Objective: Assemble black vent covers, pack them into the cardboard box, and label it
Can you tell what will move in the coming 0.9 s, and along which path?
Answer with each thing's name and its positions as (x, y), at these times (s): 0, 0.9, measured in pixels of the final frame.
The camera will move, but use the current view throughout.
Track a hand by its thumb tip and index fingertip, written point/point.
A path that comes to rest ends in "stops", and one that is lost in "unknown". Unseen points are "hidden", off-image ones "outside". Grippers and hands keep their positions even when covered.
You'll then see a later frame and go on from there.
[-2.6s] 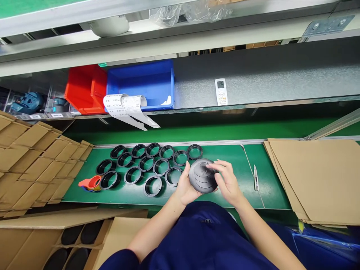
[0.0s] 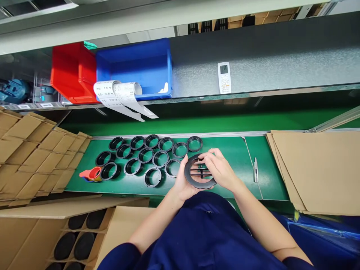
right hand: (206, 158)/(198, 160) (203, 170)/(198, 164)

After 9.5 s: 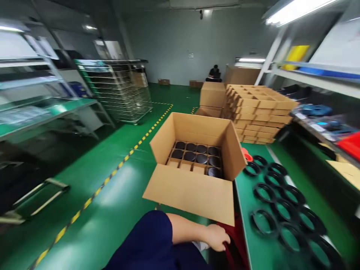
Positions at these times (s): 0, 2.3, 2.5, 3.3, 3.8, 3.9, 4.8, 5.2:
red plastic stool: (235, 241) (225, 231) (225, 231) hidden hidden hidden hidden hidden
left hand: (227, 257)/(230, 252) (173, 154)/(179, 143) unknown

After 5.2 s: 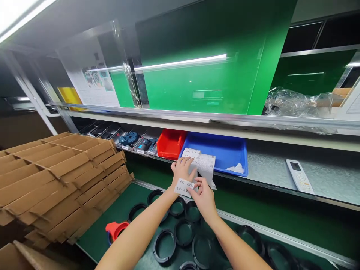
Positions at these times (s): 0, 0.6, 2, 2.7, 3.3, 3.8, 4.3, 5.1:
white weight label: (184, 187) (187, 183) (196, 174) (198, 175) (201, 184) hidden hidden hidden
white QR code label: hidden hidden hidden (214, 164) (207, 244) hidden hidden hidden
left hand: (195, 169)/(194, 160) (196, 163)/(194, 158) (199, 166)/(211, 159) (200, 167)/(212, 161) (205, 172)/(213, 161) unknown
right hand: (190, 188)/(195, 182) (215, 165)/(216, 162) (218, 168)/(217, 165) (219, 168)/(216, 166) (219, 244)/(214, 246) unknown

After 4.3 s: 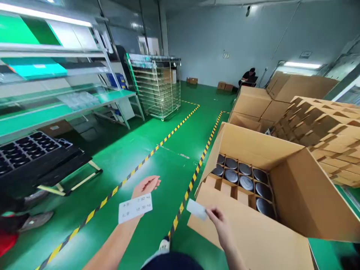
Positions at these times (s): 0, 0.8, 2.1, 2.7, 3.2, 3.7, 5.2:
white weight label: (135, 208) (146, 148) (190, 154) (196, 166) (199, 171) (198, 171) (192, 164)
white QR code label: (197, 209) (172, 156) (192, 166) (200, 176) (204, 177) stops
left hand: (159, 181)/(158, 180) (163, 144)/(162, 147) (194, 162)/(194, 162) (202, 171)/(202, 172) (206, 173)/(205, 173) (206, 173)/(205, 173) (202, 166)/(203, 167)
right hand: (209, 211)/(209, 216) (179, 153)/(179, 158) (191, 166)/(191, 171) (197, 176)/(198, 184) (199, 177)/(199, 185) (200, 177)/(199, 184) (192, 166)/(194, 169)

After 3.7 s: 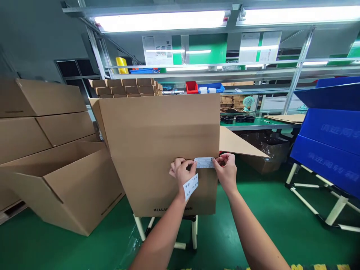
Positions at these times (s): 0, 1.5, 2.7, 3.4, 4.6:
white weight label: (191, 187) (182, 202) (204, 176) (204, 173) (205, 173)
left hand: (195, 163)/(194, 165) (185, 170)/(183, 171) (195, 175)/(195, 176) (194, 172)/(195, 174) (194, 172)/(195, 174)
right hand: (213, 158)/(222, 158) (192, 195)/(194, 194) (214, 174)/(216, 175) (214, 169)/(215, 171) (213, 169)/(215, 171)

